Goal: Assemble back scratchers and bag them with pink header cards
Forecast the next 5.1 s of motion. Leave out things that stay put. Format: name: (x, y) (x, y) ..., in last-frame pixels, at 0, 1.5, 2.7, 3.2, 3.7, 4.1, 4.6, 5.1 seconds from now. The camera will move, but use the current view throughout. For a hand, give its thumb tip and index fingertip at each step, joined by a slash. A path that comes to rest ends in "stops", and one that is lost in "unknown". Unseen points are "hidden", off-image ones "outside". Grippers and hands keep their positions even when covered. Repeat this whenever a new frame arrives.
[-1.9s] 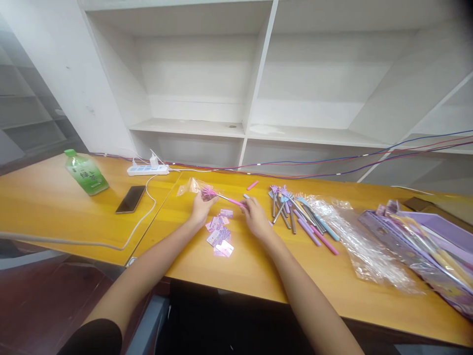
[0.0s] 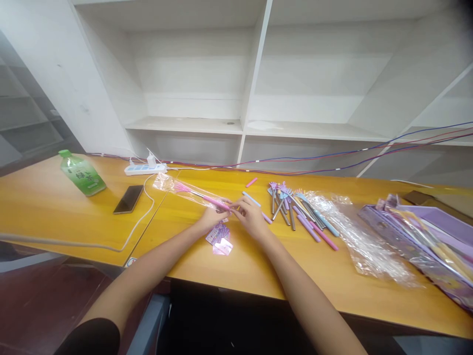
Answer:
pink back scratcher: (203, 196) (201, 188) (210, 189) (210, 189) (212, 191) (213, 193) (215, 193) (217, 191)
clear plastic sleeve: (191, 193) (196, 184) (205, 184) (206, 184) (207, 188) (209, 189) (210, 188) (213, 185)
left hand: (235, 214)/(230, 204) (227, 202)/(227, 197) (230, 205)/(230, 208) (234, 216)/(231, 209) (236, 216)/(234, 211) (236, 218)/(233, 210) (236, 218)/(231, 212) (236, 218)/(231, 214)

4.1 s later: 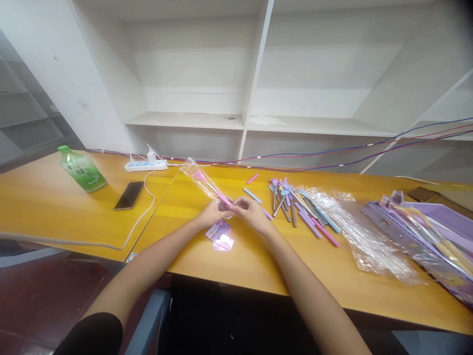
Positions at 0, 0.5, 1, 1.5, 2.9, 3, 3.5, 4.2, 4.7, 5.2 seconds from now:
pink back scratcher: (214, 189) (215, 189) (218, 187) (236, 198) (227, 238) (228, 240) (229, 242) (222, 234) (214, 234) (216, 241)
clear plastic sleeve: (209, 185) (211, 184) (213, 181) (235, 194) (225, 232) (225, 234) (227, 236) (220, 229) (213, 228) (216, 235)
left hand: (237, 214)/(234, 206) (237, 214)/(232, 209) (236, 214)/(231, 210) (236, 230)/(235, 223) (222, 192)/(223, 192) (222, 191)/(222, 191) (217, 188)/(219, 189) (220, 194)/(220, 184) (220, 194)/(221, 183) (225, 204)/(229, 187)
right hand: (229, 207)/(233, 207) (230, 206)/(234, 209) (231, 204)/(236, 207) (243, 192)/(239, 192) (224, 218)/(224, 219) (223, 219)/(223, 221) (222, 223)/(218, 222) (227, 207)/(225, 216) (229, 211)/(226, 202) (231, 215)/(229, 206)

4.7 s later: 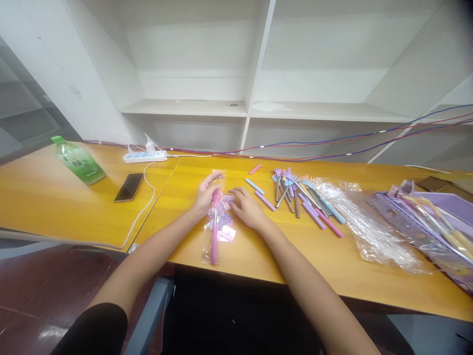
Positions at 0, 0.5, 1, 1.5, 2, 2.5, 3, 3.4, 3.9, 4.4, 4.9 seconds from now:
pink back scratcher: (215, 226) (217, 232) (218, 232) (218, 239) (218, 239) (217, 239) (218, 237) (219, 238) (220, 240) (221, 235) (222, 232)
clear plastic sleeve: (214, 220) (217, 226) (218, 227) (216, 237) (217, 237) (217, 236) (217, 235) (217, 236) (218, 238) (220, 231) (222, 228)
pink header card: (228, 199) (231, 201) (234, 199) (246, 181) (236, 188) (231, 195) (226, 198) (226, 199) (231, 199) (231, 192) (230, 188)
left hand: (221, 186)/(223, 174) (227, 195)/(230, 178) (226, 197)/(232, 179) (231, 198)/(237, 188) (224, 186)/(233, 187) (225, 188)/(234, 188) (223, 185)/(232, 185) (224, 187)/(233, 186) (234, 201)/(239, 188) (236, 196)/(235, 194) (232, 192)/(232, 189)
right hand: (231, 202)/(227, 194) (233, 206)/(230, 197) (239, 194)/(239, 198) (249, 182)/(253, 182) (241, 191)/(241, 185) (239, 192)/(231, 190) (236, 198)/(229, 194) (238, 198)/(229, 196) (236, 195)/(235, 189) (237, 192)/(232, 192) (238, 191)/(234, 197)

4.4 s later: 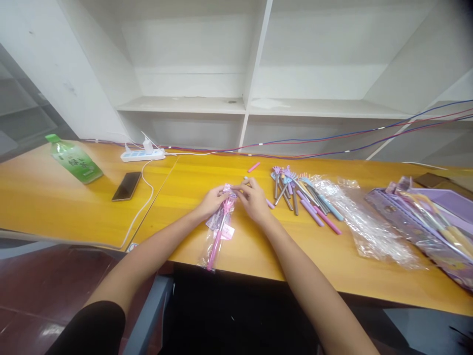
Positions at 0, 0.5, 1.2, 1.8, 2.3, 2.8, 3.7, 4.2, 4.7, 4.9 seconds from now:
pink back scratcher: (220, 233) (221, 230) (226, 235) (227, 236) (228, 236) (229, 236) (231, 210) (380, 169) (419, 208) (431, 219)
clear plastic sleeve: (219, 229) (220, 226) (223, 232) (225, 233) (226, 233) (227, 233) (229, 205) (374, 160) (416, 203) (429, 216)
pink header card: (229, 190) (229, 186) (229, 189) (229, 191) (231, 191) (230, 191) (216, 171) (356, 132) (394, 171) (406, 184)
left hand: (234, 194)/(233, 192) (230, 190)/(231, 187) (231, 190)/(230, 192) (229, 192)/(229, 194) (226, 194)/(230, 193) (230, 195)/(228, 195) (209, 177)/(207, 175) (215, 181)/(216, 178) (219, 182)/(220, 180) (219, 184)/(221, 182)
right hand: (235, 190)/(230, 190) (236, 189)/(232, 195) (231, 193)/(240, 200) (234, 193)/(241, 200) (237, 196)/(242, 200) (238, 197)/(241, 200) (222, 202)/(229, 208) (370, 169)/(365, 167) unknown

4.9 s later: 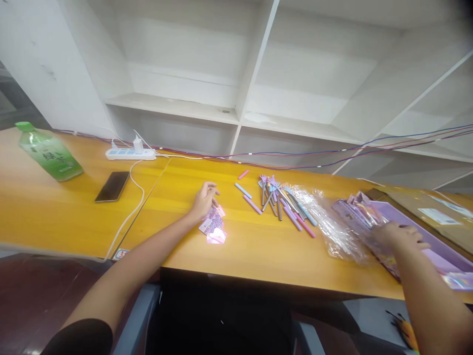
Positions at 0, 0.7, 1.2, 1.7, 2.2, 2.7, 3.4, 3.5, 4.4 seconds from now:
purple back scratcher with metal shaft: (285, 196) (285, 196) (285, 194) (286, 190) (281, 188) (241, 194) (217, 182) (215, 183) (212, 184)
purple handle grip: (253, 204) (253, 204) (253, 204) (253, 204) (253, 204) (251, 203) (249, 201) (248, 200) (235, 207)
left hand: (214, 190)/(215, 187) (215, 199)/(220, 195) (219, 204)/(225, 200) (220, 205)/(226, 202) (223, 205)/(228, 203) (233, 210)/(228, 213) (226, 196)/(222, 198) (226, 196)/(222, 197) (223, 191)/(220, 192)
right hand: (374, 223)/(380, 219) (279, 188)/(274, 186) (278, 193)/(283, 193) (283, 191)/(287, 193) (276, 182)/(275, 183) (236, 195)/(236, 197) (247, 198)/(252, 201) (246, 200)/(251, 203) (231, 206)/(235, 207)

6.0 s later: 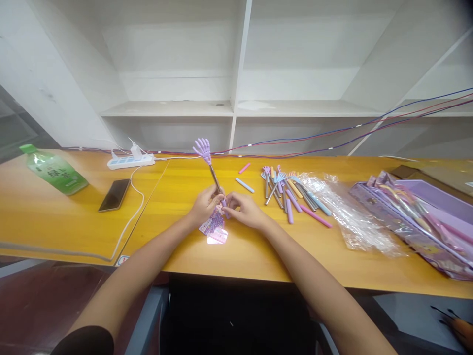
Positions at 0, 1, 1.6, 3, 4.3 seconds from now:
purple back scratcher with metal shaft: (213, 173) (254, 177) (271, 174) (240, 191) (235, 196)
purple handle grip: (223, 202) (239, 210) (226, 200) (210, 198) (215, 202)
left hand: (223, 195)/(224, 197) (241, 203)/(244, 201) (232, 200)/(236, 196) (203, 186)/(208, 188) (209, 191)/(213, 196)
right hand: (222, 209)/(226, 206) (240, 195)/(234, 192) (259, 178)/(254, 182) unknown

